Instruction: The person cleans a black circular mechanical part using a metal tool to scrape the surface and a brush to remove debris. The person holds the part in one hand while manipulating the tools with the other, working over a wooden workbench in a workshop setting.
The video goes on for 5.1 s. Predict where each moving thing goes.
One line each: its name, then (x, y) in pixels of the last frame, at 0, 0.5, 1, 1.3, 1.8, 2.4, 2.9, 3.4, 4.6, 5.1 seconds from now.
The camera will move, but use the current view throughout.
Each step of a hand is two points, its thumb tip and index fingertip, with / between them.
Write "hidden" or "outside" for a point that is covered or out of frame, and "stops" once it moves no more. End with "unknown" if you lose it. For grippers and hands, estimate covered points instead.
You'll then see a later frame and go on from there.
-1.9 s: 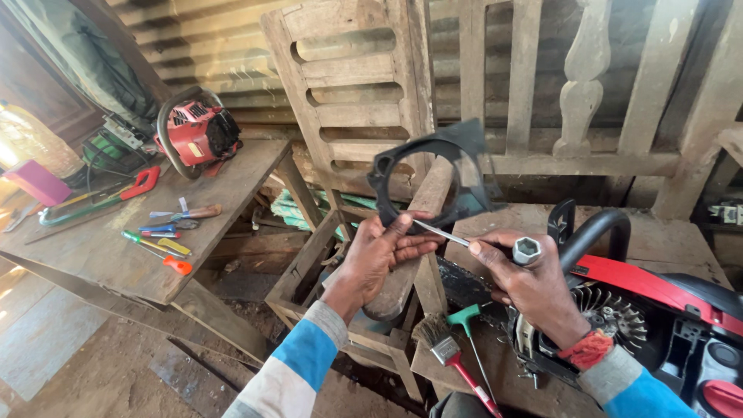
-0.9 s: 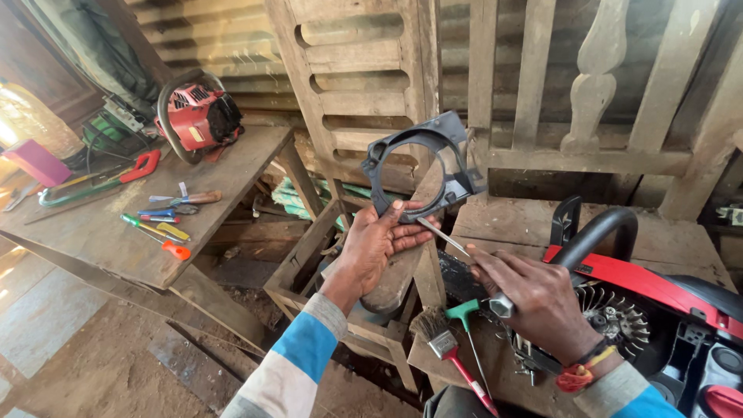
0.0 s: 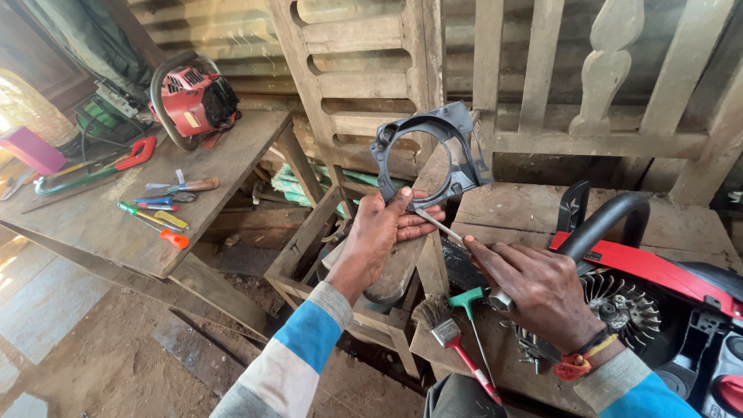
black plastic ring-shaped cover: (431, 156) (436, 159) (429, 151) (429, 150) (436, 154) (443, 160) (401, 133) (392, 149) (379, 179) (385, 177)
metal socket wrench with screwdriver tip: (469, 248) (469, 250) (481, 235) (473, 246) (472, 246) (473, 239) (462, 241) (447, 243) (454, 269) (452, 273)
left hand: (405, 187)/(423, 197) (406, 189)/(425, 199) (407, 182)/(426, 190) (406, 184)/(422, 190) (411, 185)/(425, 193) (416, 188)/(429, 194) (404, 182)/(415, 170) (362, 182)/(399, 179) (383, 226)/(379, 229) (385, 227)/(383, 226)
right hand: (488, 287)/(467, 231) (487, 279)/(467, 236) (497, 266)/(482, 226) (488, 270)/(474, 230) (491, 276)/(470, 232) (488, 254)/(472, 230) (461, 247)/(460, 230) (447, 250)/(447, 237) (447, 269)/(445, 268) (443, 272)/(442, 269)

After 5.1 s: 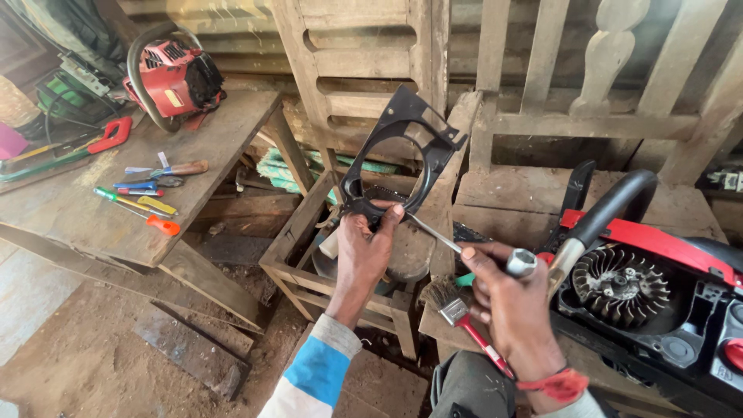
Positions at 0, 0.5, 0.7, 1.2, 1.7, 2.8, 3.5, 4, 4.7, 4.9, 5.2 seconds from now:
metal socket wrench with screwdriver tip: (474, 254) (451, 261) (443, 263) (440, 260) (445, 259) (450, 253) (470, 247) (467, 247) (450, 256) (445, 257) (444, 250)
right hand: (465, 253)/(462, 251) (451, 269)/(447, 259) (441, 273)/(442, 262) (441, 276)/(442, 260) (446, 276)/(444, 254) (454, 274)/(449, 250) (469, 262)/(463, 243) (468, 262)/(462, 242) (457, 277)/(451, 255) stops

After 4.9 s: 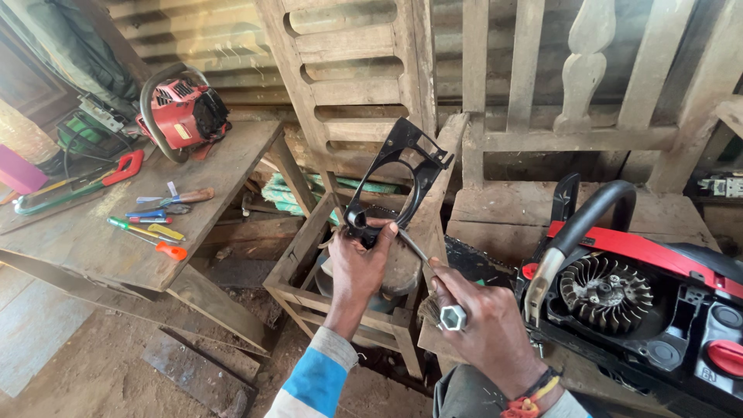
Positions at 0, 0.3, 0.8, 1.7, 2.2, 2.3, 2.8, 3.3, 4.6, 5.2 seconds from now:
black plastic ring-shaped cover: (396, 179) (394, 178) (381, 177) (386, 178) (379, 178) (381, 178) (377, 176) (378, 176) (404, 173) (398, 191)
metal socket wrench with screwdriver tip: (433, 269) (433, 265) (417, 265) (423, 262) (424, 259) (423, 265) (418, 264) (423, 262) (458, 233) (517, 240)
left hand: (394, 227)/(390, 225) (395, 224)/(389, 224) (389, 223)/(388, 224) (391, 224)/(390, 224) (390, 223)/(391, 217) (389, 224)/(392, 218) (388, 222)/(389, 219) (389, 223)/(391, 221) (389, 212)/(393, 212) (368, 218)/(376, 187)
right hand: (441, 290)/(438, 268) (441, 287)/(435, 266) (429, 291)/(426, 266) (425, 289)/(430, 248) (429, 273)/(430, 258) (429, 278)/(432, 261) (424, 281)/(428, 263) (431, 282)/(433, 259) (470, 241)/(472, 221) (523, 233)/(529, 211)

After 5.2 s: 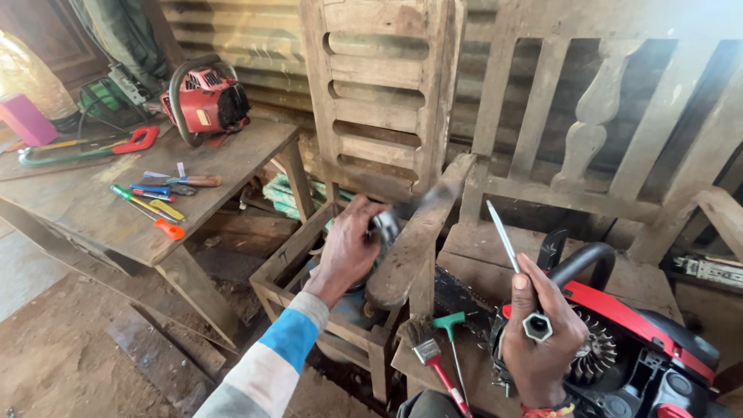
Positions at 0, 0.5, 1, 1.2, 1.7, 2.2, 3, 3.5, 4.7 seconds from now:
black plastic ring-shaped cover: (406, 215) (398, 189) (407, 181) (407, 182) (400, 184) (398, 185) (408, 180) (407, 194) (422, 212)
metal socket wrench with screwdriver tip: (518, 273) (446, 321) (433, 324) stops
red-handled paintbrush: (432, 356) (432, 356) (423, 359) (425, 360) (450, 288) (407, 260) (422, 231) (460, 215) (472, 252)
left hand: (374, 233)/(387, 207) (411, 227)/(413, 223) (408, 233)/(411, 218) (403, 226)/(409, 216) (391, 222)/(405, 215) (380, 215)/(400, 212) (362, 207)/(389, 185) (373, 209)/(398, 189) (396, 212)/(410, 232)
right hand: (515, 273)/(524, 255) (442, 339)/(444, 308) (436, 372)/(445, 357) (436, 378)/(448, 369) (484, 303)/(487, 286) (438, 257)/(443, 250) (438, 227)/(434, 211) (466, 223)/(463, 197) (482, 251)/(475, 234)

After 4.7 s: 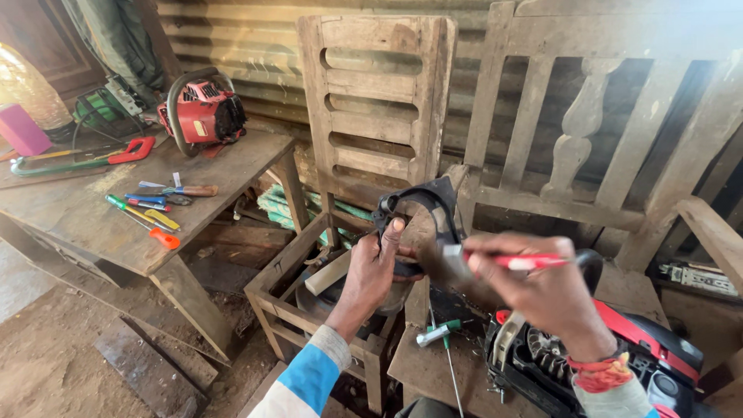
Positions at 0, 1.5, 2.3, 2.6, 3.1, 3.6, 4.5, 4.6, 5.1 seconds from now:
black plastic ring-shaped cover: (420, 223) (423, 260) (429, 256) (433, 266) (437, 264) (443, 270) (419, 264) (422, 267) (432, 263)
red-handled paintbrush: (470, 258) (431, 203) (479, 195) (464, 212) (457, 199) (456, 205) (423, 208) (431, 199) (473, 187)
left hand: (395, 223)/(408, 242) (394, 228)/(398, 230) (393, 230)/(399, 227) (400, 232)/(403, 227) (401, 244)/(399, 219) (399, 238)/(399, 223) (397, 232)/(400, 230) (400, 235)/(402, 232) (398, 234)/(396, 230)
right hand: (477, 259)/(470, 243) (429, 188)/(434, 205) (490, 168)/(494, 183) (469, 175)/(469, 197) (463, 170)/(460, 191) (467, 168)/(463, 189) (420, 202)/(423, 201) (423, 193)/(429, 187) (472, 190)/(472, 193)

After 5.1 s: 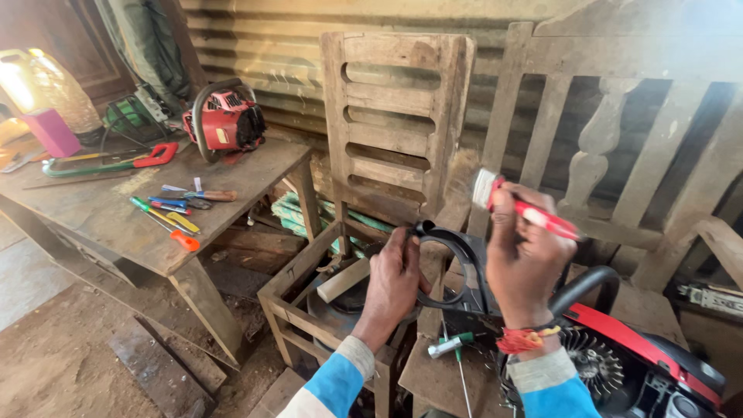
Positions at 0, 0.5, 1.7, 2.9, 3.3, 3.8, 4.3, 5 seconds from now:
black plastic ring-shaped cover: (450, 269) (416, 237) (520, 164) (444, 258) (457, 235) (463, 222) (443, 216) (436, 227)
red-handled paintbrush: (497, 195) (513, 238) (566, 272) (522, 297) (561, 296) (587, 267) (534, 290) (480, 314)
left hand: (418, 239)/(415, 235) (370, 215)/(384, 223) (330, 202)/(370, 225) (350, 211)/(380, 232) (393, 215)/(416, 223) (401, 214)/(421, 223) (391, 217)/(410, 222) (435, 241)/(423, 237)
right hand: (497, 198)/(496, 201) (487, 254)/(508, 242) (552, 224)/(538, 220) (496, 255)/(491, 264) (570, 237)/(546, 245) (656, 231)/(606, 231) (480, 277)/(480, 273) (443, 364)/(436, 345)

